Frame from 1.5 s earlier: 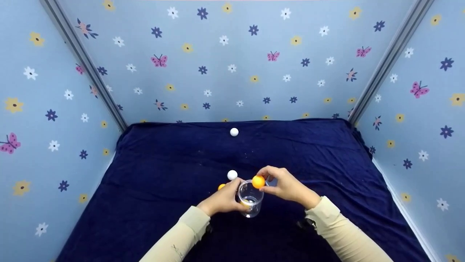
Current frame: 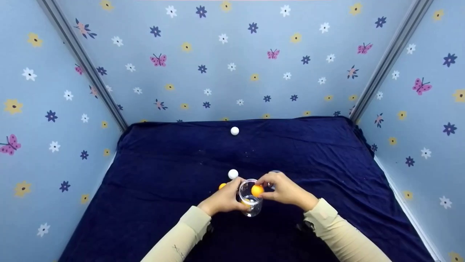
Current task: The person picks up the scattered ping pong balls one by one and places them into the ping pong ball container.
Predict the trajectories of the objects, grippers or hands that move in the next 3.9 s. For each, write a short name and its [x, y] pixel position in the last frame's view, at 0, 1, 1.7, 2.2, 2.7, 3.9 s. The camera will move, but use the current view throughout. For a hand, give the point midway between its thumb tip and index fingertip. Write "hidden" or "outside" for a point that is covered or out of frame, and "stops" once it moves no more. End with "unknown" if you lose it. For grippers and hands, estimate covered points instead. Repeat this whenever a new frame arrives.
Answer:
left hand: [244, 194] [244, 194] [245, 193] [245, 193] [239, 188] [221, 182]

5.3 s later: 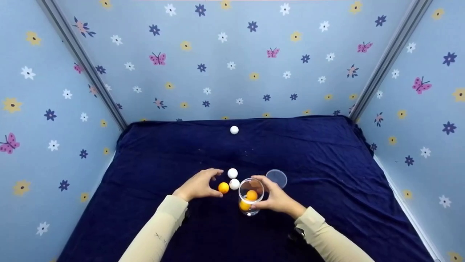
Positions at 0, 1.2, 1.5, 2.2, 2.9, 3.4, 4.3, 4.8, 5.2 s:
orange ping pong ball: [223, 188] [223, 187] [223, 188] [223, 188] [221, 182] [221, 178] [227, 172] [231, 172] [234, 173]
left hand: [218, 180] [220, 186] [221, 187] [221, 187] [218, 181] [218, 177] [225, 171] [229, 171] [231, 172]

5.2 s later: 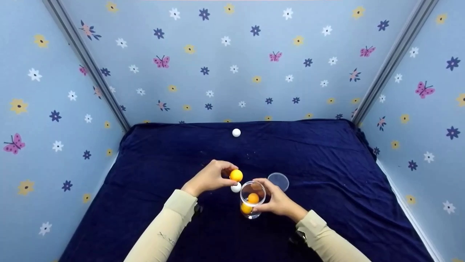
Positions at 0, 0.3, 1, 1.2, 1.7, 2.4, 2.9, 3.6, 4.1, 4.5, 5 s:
orange ping pong ball: [236, 175] [239, 177] [244, 182] [244, 184] [246, 187] [247, 191] [248, 191] [250, 193] [247, 197] stops
left hand: [233, 174] [236, 176] [241, 181] [241, 182] [242, 185] [243, 189] [244, 189] [243, 188] [242, 185] [241, 180] [236, 177]

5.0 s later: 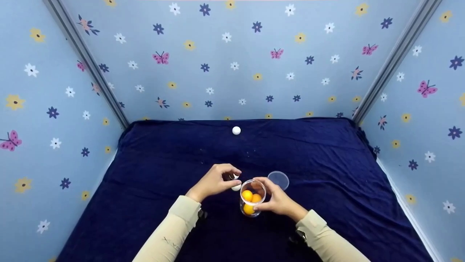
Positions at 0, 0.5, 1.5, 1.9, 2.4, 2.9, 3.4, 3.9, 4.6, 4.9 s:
left hand: [236, 175] [232, 175] [227, 175] [226, 174] [225, 170] [225, 167] [226, 168] [226, 170] [229, 171] [230, 171]

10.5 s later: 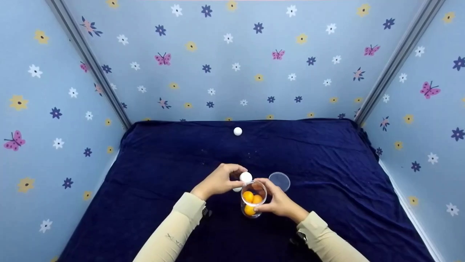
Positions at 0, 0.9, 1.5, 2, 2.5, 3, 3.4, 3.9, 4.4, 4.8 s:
white ping pong ball: [246, 178] [249, 185] [252, 189] [252, 190] [253, 191] [257, 201] stops
left hand: [241, 175] [245, 182] [248, 186] [248, 186] [248, 188] [246, 189] [247, 187] [248, 184] [246, 182] [244, 179]

